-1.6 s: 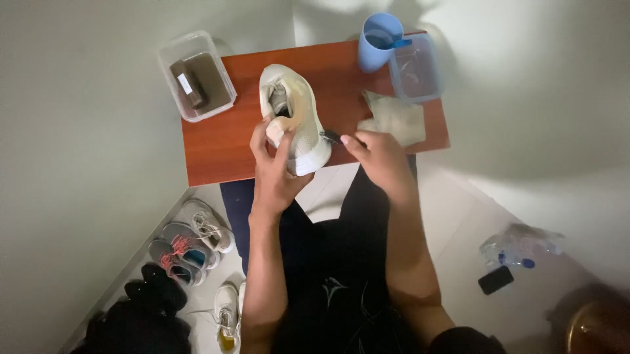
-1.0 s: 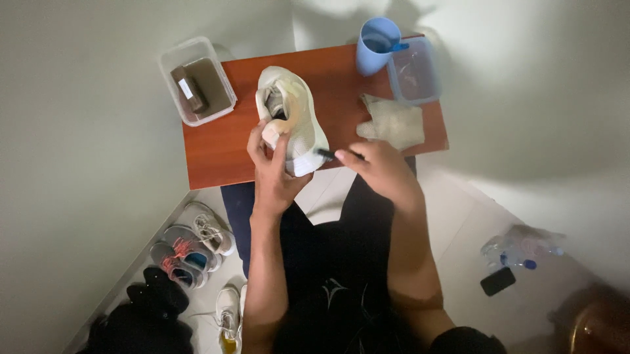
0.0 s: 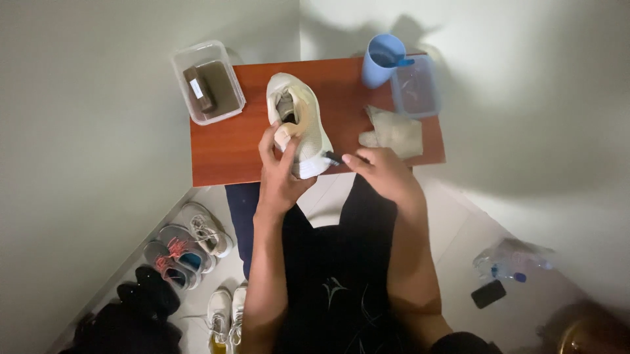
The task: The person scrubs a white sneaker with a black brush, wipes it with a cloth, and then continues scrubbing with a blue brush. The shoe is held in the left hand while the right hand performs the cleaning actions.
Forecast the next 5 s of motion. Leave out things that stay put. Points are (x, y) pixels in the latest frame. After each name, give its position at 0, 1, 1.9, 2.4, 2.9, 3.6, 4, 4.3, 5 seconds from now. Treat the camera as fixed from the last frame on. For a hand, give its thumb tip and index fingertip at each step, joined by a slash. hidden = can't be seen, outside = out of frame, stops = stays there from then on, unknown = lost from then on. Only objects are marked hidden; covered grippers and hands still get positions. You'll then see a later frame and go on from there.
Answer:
black brush: (346, 161) (344, 159) (347, 151) (347, 157) (344, 164) (345, 151) (343, 152) (347, 148) (338, 162)
left hand: (315, 168)/(300, 136) (317, 168)/(301, 141) (317, 165)/(298, 139) (320, 162)/(299, 138) (320, 163)/(302, 139) (319, 163)/(302, 140) (317, 163)/(298, 140) (318, 165)/(298, 139) (313, 163)/(287, 138)
right hand: (345, 153)/(364, 175) (337, 152)/(358, 178) (345, 143)/(362, 166) (345, 154)/(362, 176) (339, 158)/(358, 177) (343, 148)/(360, 167) (335, 151)/(355, 175) (342, 142)/(358, 165) (335, 157)/(351, 181)

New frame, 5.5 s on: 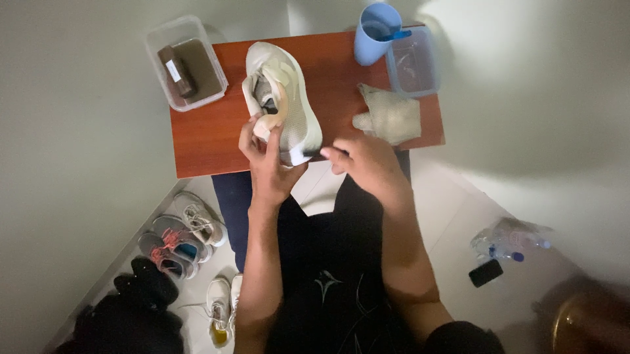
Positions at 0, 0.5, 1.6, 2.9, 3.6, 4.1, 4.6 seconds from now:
black brush: (326, 153) (326, 147) (335, 137) (339, 136) (339, 140) (344, 138) (357, 132)
left hand: (305, 152)/(279, 125) (307, 149)/(281, 126) (305, 149)/(279, 124) (309, 152)/(289, 126) stops
right hand: (325, 145)/(341, 166) (323, 143)/(341, 162) (332, 133)/(342, 155) (335, 130)/(356, 155) (336, 134)/(350, 156) (342, 132)/(363, 156) (361, 133)/(364, 132)

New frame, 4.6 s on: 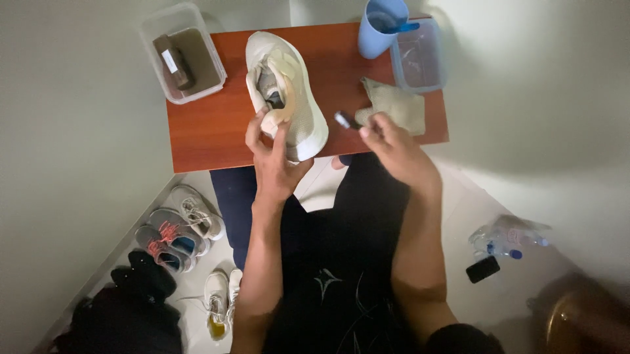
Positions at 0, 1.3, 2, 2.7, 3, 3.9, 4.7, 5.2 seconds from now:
white sneaker: (285, 93) (298, 75) (298, 75) (297, 73) (296, 75) (293, 77) (298, 82) (298, 80)
black brush: (359, 128) (419, 13) (410, 11) (420, 13) stops
beige cloth: (396, 106) (396, 106) (396, 106) (396, 106) (396, 106) (387, 110) (368, 129) (351, 117)
left hand: (310, 145)/(289, 120) (329, 145)/(328, 126) (337, 154)/(327, 133) (331, 149)/(325, 133) (325, 149)/(323, 132) (318, 144)/(313, 130) (315, 148)/(304, 131) (318, 142)/(304, 128)
right hand: (363, 129)/(366, 127) (440, 24)/(426, 13) (430, 11)/outside outside (422, 63)/(473, 33) (384, 130)/(392, 109) (378, 133)/(363, 118) (351, 110)/(343, 90)

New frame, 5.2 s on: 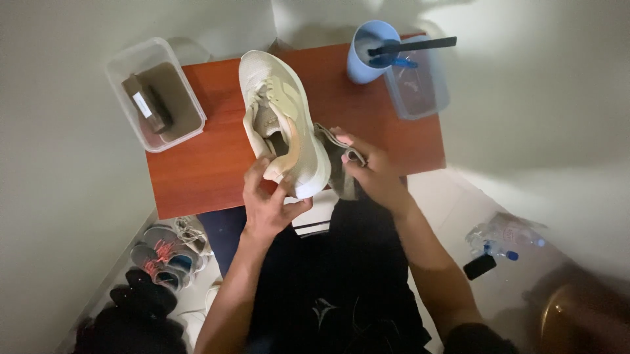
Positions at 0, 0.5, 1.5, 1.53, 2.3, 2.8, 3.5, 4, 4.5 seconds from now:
white sneaker: (282, 123) (282, 122) (284, 121) (284, 121) (287, 118) (287, 120) (271, 114) (269, 110) (276, 110)
beige cloth: (341, 162) (353, 154) (338, 169) (338, 169) (340, 183) (370, 184) (354, 156) (354, 148) (340, 143)
left hand: (307, 184)/(292, 177) (308, 184)/(289, 174) (316, 178)/(307, 166) (317, 178)/(307, 166) (326, 178)/(317, 160) (319, 173)/(299, 160) (295, 184)/(288, 173) (291, 177)/(277, 171) (304, 165)/(298, 144)
right hand: (340, 157)/(332, 132) (363, 143)/(365, 128) (337, 162)/(333, 151) (338, 163)/(334, 153) (337, 187)/(328, 183) (378, 163)/(372, 155) (355, 164)/(380, 135) (351, 150)/(366, 130) (338, 157)/(345, 156)

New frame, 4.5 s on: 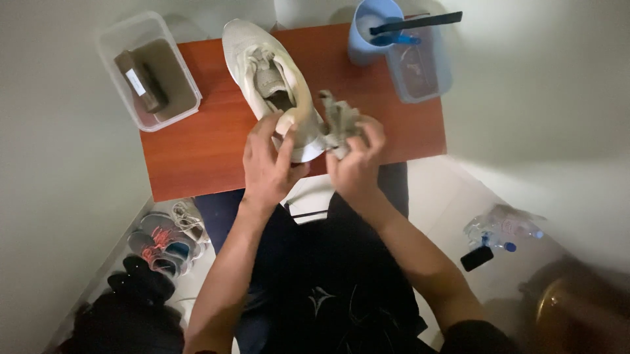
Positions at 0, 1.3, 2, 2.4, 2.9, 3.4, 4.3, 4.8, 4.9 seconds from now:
white sneaker: (273, 88) (269, 94) (268, 104) (274, 100) (277, 92) stops
beige cloth: (339, 124) (332, 129) (337, 111) (325, 131) (327, 157) (343, 157) (325, 169) (349, 141) (350, 145)
left hand: (301, 147)/(295, 124) (299, 154)/(272, 137) (286, 173)/(249, 161) (293, 170)/(264, 155) (305, 167)/(274, 146) (298, 159)/(269, 140) (292, 161)/(282, 142) (301, 163)/(279, 145) (302, 163)/(280, 144)
right hand: (336, 140)/(344, 139) (337, 146)/(316, 133) (353, 125)/(340, 98) (326, 150)/(309, 135) (317, 185)/(305, 181) (353, 168)/(375, 141) (339, 167)/(346, 144) (357, 150)/(380, 137) (357, 149)/(380, 135)

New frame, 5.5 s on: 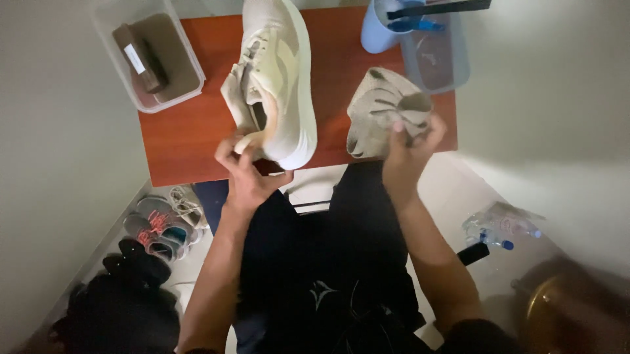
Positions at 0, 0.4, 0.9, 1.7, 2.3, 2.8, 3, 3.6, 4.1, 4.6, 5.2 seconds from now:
white sneaker: (274, 84) (270, 85) (287, 83) (288, 93) (288, 93) (288, 93) (288, 93) (289, 91) (286, 95) (284, 94) (289, 99)
beige cloth: (386, 112) (355, 95) (366, 131) (421, 127) (427, 125) (425, 123) (429, 127) stops
left hand: (291, 160)/(256, 144) (286, 159)/(252, 144) (320, 169)/(300, 144) (415, 169)/(425, 149) (412, 150)/(427, 128) (338, 172)/(342, 152) (286, 134)/(293, 112) (283, 82)/(285, 75) (277, 67)/(274, 63) (283, 70)/(279, 64) (280, 50)/(273, 53)
right hand: (391, 116)/(427, 105) (367, 104)/(398, 83) (377, 128)/(394, 112) (437, 127)/(455, 115) (438, 115)/(455, 105) (449, 124)/(459, 116) (393, 122)/(396, 121) (309, 130)/(303, 117) (305, 120)/(295, 92) (284, 104)/(283, 67) (300, 117)/(291, 108)

